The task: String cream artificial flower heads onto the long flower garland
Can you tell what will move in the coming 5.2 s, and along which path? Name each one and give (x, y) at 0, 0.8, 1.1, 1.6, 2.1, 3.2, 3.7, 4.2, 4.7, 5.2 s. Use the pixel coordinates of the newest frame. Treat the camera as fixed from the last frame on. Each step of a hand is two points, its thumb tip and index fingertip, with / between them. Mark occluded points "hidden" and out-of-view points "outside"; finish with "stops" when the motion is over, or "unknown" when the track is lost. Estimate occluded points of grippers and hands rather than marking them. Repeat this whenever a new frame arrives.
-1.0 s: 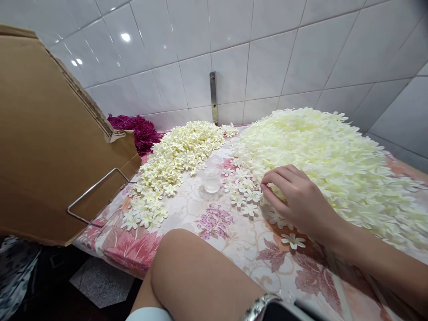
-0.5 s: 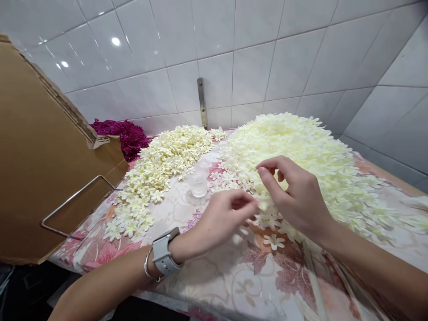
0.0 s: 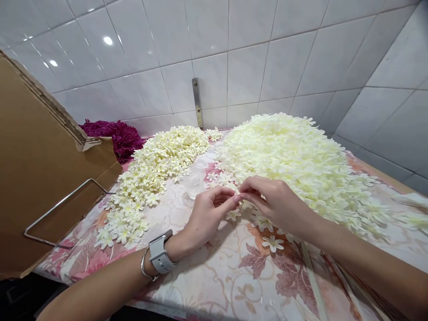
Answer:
left hand: (242, 197)/(242, 198) (241, 193)/(243, 198) (237, 191)/(237, 194) (237, 194)/(238, 194) (238, 194)/(241, 199) (235, 193)/(237, 203) (233, 193)/(234, 204) (235, 192)/(236, 202) (230, 193)/(232, 203) (229, 197)/(230, 204)
right hand: (243, 192)/(244, 199) (246, 191)/(244, 198) (243, 188)/(244, 193) (241, 191)/(240, 196) (236, 193)/(237, 195) (242, 188)/(242, 197) (245, 182)/(248, 190) (239, 188)/(242, 198) (246, 180)/(247, 191) (243, 185)/(245, 192)

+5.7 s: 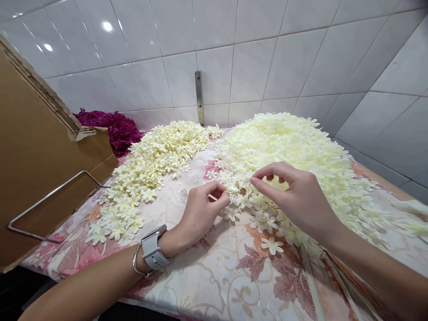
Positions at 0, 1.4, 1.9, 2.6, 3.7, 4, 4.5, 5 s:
cream artificial flower garland strand: (237, 192) (237, 196) (236, 198) (238, 202) (239, 195) stops
right hand: (253, 180)/(255, 186) (243, 191)/(243, 200) (242, 193)/(240, 201) (248, 188)/(246, 197) (250, 185)/(255, 192) (242, 191)/(246, 200) (258, 179)/(265, 184) (243, 187)/(242, 194)

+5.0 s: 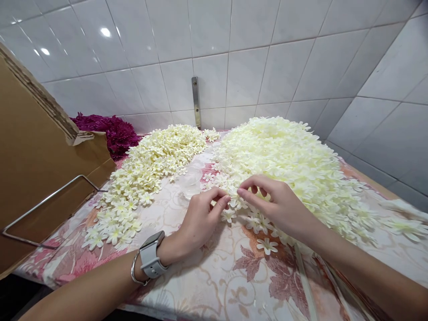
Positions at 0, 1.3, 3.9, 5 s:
cream artificial flower garland strand: (234, 199) (240, 205) hidden (187, 226)
small cream artificial flower head: hidden hidden (144, 196) (185, 182)
left hand: (228, 197)/(231, 206) (239, 205)/(239, 209) outside (191, 238)/(192, 223)
right hand: (238, 190)/(238, 196) (234, 207)/(245, 212) (146, 209)/(145, 207) (187, 180)/(184, 185)

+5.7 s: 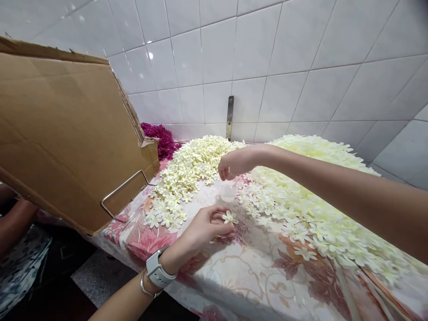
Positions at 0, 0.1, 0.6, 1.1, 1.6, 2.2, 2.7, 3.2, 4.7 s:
cream artificial flower garland strand: (229, 218) (231, 216) (272, 197) (275, 206) (272, 208) (276, 206) (279, 207) (276, 206) (273, 207)
small cream artificial flower head: (225, 177) (227, 186) (269, 190) (273, 201) (269, 204) (276, 202) (278, 204) (276, 203) (272, 204)
left hand: (237, 228)/(234, 214) (238, 222)/(237, 212) (267, 189)/(275, 197) (281, 203)/(280, 218) (277, 203)/(281, 218) (271, 205)/(271, 218) (278, 211)/(279, 214) (283, 211)/(282, 213) (275, 208)/(267, 207)
right hand: (232, 182)/(227, 187) (232, 190)/(234, 199) (274, 201)/(265, 194) (279, 210)/(264, 208) (280, 212)/(269, 211) (286, 209)/(275, 208) (285, 209)/(269, 192) (284, 206)/(277, 209) (285, 202)/(284, 196)

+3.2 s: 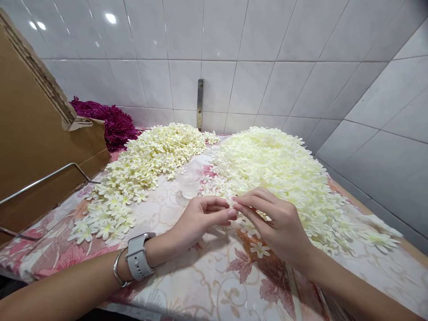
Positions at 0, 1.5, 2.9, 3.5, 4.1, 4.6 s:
left hand: (239, 211)/(239, 212) (232, 206)/(225, 205) stops
right hand: (240, 204)/(233, 207) (242, 200)/(242, 193) (246, 197)/(245, 191) (238, 205)/(237, 208) (238, 206)/(237, 211) (243, 201)/(241, 201)

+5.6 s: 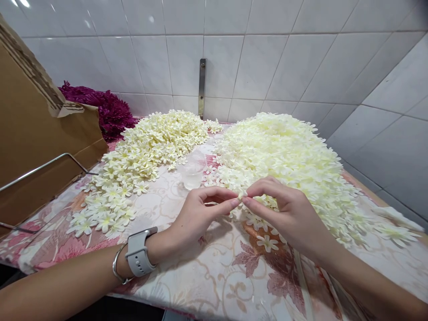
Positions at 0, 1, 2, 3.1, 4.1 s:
left hand: (241, 201)/(239, 202) (235, 194)/(234, 198) (234, 191)/(232, 196) (235, 194)/(234, 201) (234, 195)/(232, 199)
right hand: (245, 197)/(246, 207) (243, 195)/(245, 203) (264, 187)/(263, 193) (245, 194)/(250, 207) (248, 192)/(248, 192)

